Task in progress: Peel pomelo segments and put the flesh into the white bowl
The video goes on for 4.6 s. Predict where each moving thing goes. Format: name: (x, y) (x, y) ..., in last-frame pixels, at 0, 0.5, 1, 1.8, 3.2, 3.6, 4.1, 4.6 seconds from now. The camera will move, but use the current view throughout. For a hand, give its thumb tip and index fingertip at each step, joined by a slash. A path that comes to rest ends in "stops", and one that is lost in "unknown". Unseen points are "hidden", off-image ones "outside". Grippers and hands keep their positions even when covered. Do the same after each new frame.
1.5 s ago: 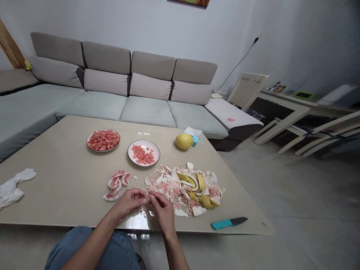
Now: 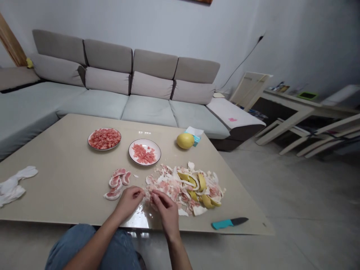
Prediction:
small piece of pink pomelo flesh: (143, 194) (141, 187) (144, 187) (145, 192) (132, 183) (131, 186) (132, 184) (146, 192)
left hand: (144, 193)/(146, 197) (144, 189)/(146, 183) (144, 188)/(144, 183) (147, 192)/(148, 191) (134, 180)/(135, 175) (133, 178)/(133, 174) (133, 178)/(133, 175) (146, 194)/(146, 186)
right hand: (153, 195)/(151, 192) (151, 181)/(149, 178) (148, 191)/(145, 186) (153, 193)/(150, 193) (162, 187)/(158, 182) (161, 182)/(156, 180) (157, 182)/(152, 180) (149, 199)/(148, 191)

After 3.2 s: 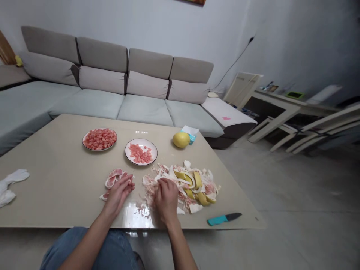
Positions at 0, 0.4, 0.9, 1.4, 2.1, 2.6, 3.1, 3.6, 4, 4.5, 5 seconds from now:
small piece of pink pomelo flesh: (129, 184) (128, 187) (128, 185) (143, 192) (143, 195) (144, 196) (143, 194) (143, 194) (146, 196) (147, 197) (145, 201)
left hand: (131, 181)/(132, 176) (129, 179)/(129, 175) (130, 179)/(130, 175) (143, 195)/(143, 186) (142, 193)/(145, 188) (143, 193)/(143, 191) (145, 194)/(144, 190) (146, 195)/(145, 190) (145, 194)/(148, 189) (149, 201)/(149, 198) (149, 199)/(147, 202)
right hand: (159, 187)/(155, 181) (158, 181)/(153, 180) (154, 182)/(150, 180) (146, 199)/(145, 191) (147, 196)/(145, 196) (149, 197)/(144, 199) (151, 197)/(148, 204) (155, 195)/(152, 203) (155, 194)/(154, 199) (151, 195)/(148, 191) (151, 200)/(146, 201)

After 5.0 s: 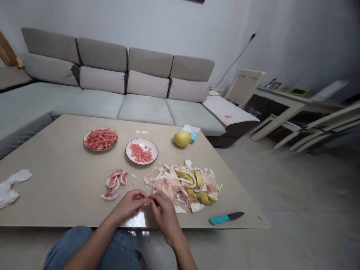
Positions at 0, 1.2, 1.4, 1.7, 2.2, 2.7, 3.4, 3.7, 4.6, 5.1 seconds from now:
small piece of pink pomelo flesh: (146, 200) (144, 195) (141, 192) (141, 192) (139, 190) (134, 190) (143, 194) (147, 195) (145, 193) (145, 192)
left hand: (150, 198)/(148, 201) (144, 191)/(145, 196) (141, 189)/(141, 191) (141, 188)/(140, 190) (139, 185)/(142, 188) (130, 179)/(137, 180) (137, 182)/(143, 188) (146, 191)/(148, 194) (143, 190)/(145, 187) (142, 190)/(142, 186)
right hand: (152, 199)/(147, 200) (167, 192)/(164, 187) (170, 189)/(168, 187) (158, 191)/(157, 183) (142, 189)/(140, 192) (149, 152)/(146, 150) (146, 198)/(145, 196) (153, 197)/(151, 192) (147, 195)/(147, 197) (149, 196)/(147, 196)

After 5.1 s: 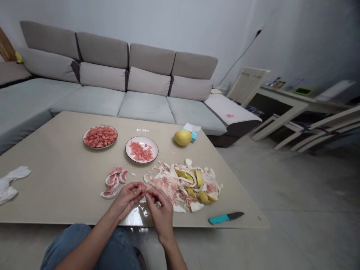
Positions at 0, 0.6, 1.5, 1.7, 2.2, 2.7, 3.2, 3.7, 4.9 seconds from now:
left hand: (141, 189)/(142, 184) (142, 191)/(143, 185) (140, 188)/(141, 183) (141, 188)/(141, 183) (143, 192)/(143, 187) (144, 194)/(146, 189) (145, 197)/(147, 188) (145, 195)/(147, 191) (144, 190)/(144, 186)
right hand: (148, 195)/(146, 195) (147, 195)/(145, 198) (156, 194)/(152, 188) (149, 192)/(145, 190) (149, 192)/(147, 195) (152, 193)/(150, 196) (153, 194)/(152, 197) (164, 190)/(162, 194) (165, 190)/(160, 195)

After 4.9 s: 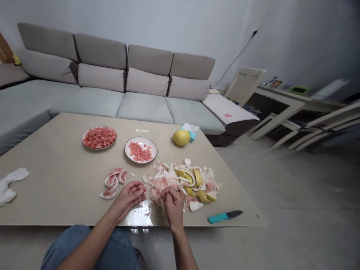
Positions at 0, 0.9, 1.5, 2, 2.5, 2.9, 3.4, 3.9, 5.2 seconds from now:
left hand: (143, 191)/(143, 186) (146, 195)/(147, 193) (147, 196)/(147, 195) (146, 195)/(147, 193) (142, 190)/(144, 188) (144, 193)/(143, 190) (142, 189)/(140, 187) (143, 190)/(143, 187) (143, 191)/(143, 194)
right hand: (164, 190)/(159, 195) (147, 194)/(146, 196) (145, 195)/(146, 197) (146, 194)/(145, 196) (144, 191)/(145, 188) (143, 191)/(144, 194) stops

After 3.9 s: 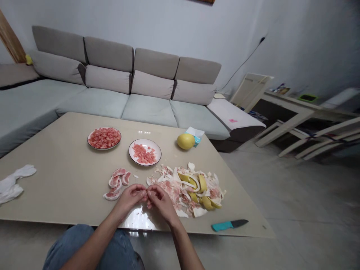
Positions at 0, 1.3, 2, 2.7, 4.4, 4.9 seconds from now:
small piece of pink pomelo flesh: (147, 193) (145, 194) (150, 176) hidden hidden hidden
left hand: (147, 192)/(148, 190) (147, 194)/(147, 197) (139, 183)/(141, 185) (131, 175)/(139, 177) (179, 184)/(175, 184) (170, 172)/(180, 168)
right hand: (149, 192)/(148, 192) (147, 193)/(147, 194) (149, 171)/(149, 173) (154, 183)/(152, 189) (149, 237)/(146, 238) (191, 196)/(193, 179)

